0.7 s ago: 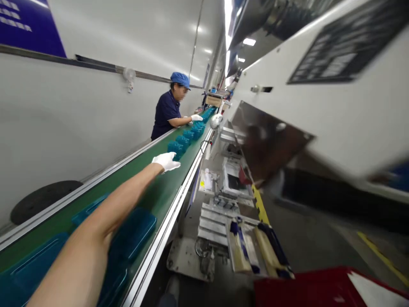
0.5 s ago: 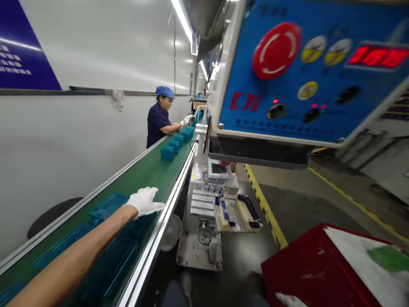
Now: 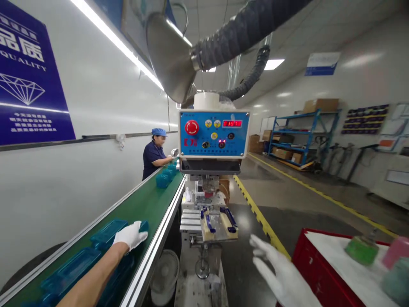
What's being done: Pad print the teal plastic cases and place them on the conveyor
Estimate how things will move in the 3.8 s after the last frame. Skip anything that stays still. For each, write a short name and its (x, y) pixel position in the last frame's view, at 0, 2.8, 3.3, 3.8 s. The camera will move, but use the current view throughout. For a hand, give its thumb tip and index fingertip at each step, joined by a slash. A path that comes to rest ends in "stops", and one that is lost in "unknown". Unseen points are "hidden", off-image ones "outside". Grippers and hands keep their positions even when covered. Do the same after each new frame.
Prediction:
teal plastic case: (138, 230) hidden hidden (204, 262)
right hand: (258, 261)/(250, 242) (235, 154)/(228, 143) (233, 154)/(225, 139) (261, 202)/(268, 179)

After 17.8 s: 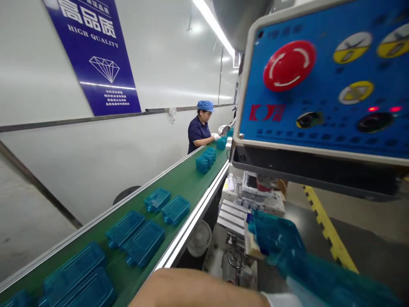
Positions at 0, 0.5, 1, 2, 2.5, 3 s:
teal plastic case: (276, 235) (276, 235) (276, 235) hidden hidden (188, 170)
teal plastic case: (175, 210) (181, 206) (180, 201) (291, 244) (274, 228) (272, 231)

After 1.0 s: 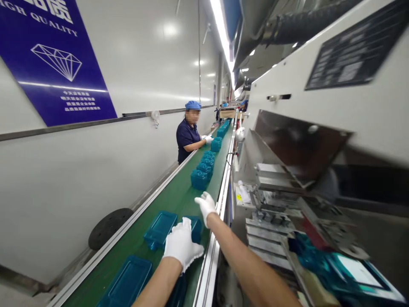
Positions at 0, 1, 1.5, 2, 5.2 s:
teal plastic case: (336, 271) hidden hidden (191, 186) hidden
teal plastic case: (191, 232) (388, 292) (351, 268) (353, 275) (353, 275)
teal plastic case: (170, 306) (170, 306) (170, 306) (170, 306) (177, 238)
left hand: (195, 248)/(186, 221) outside/(389, 287) outside outside (185, 251)/(175, 231)

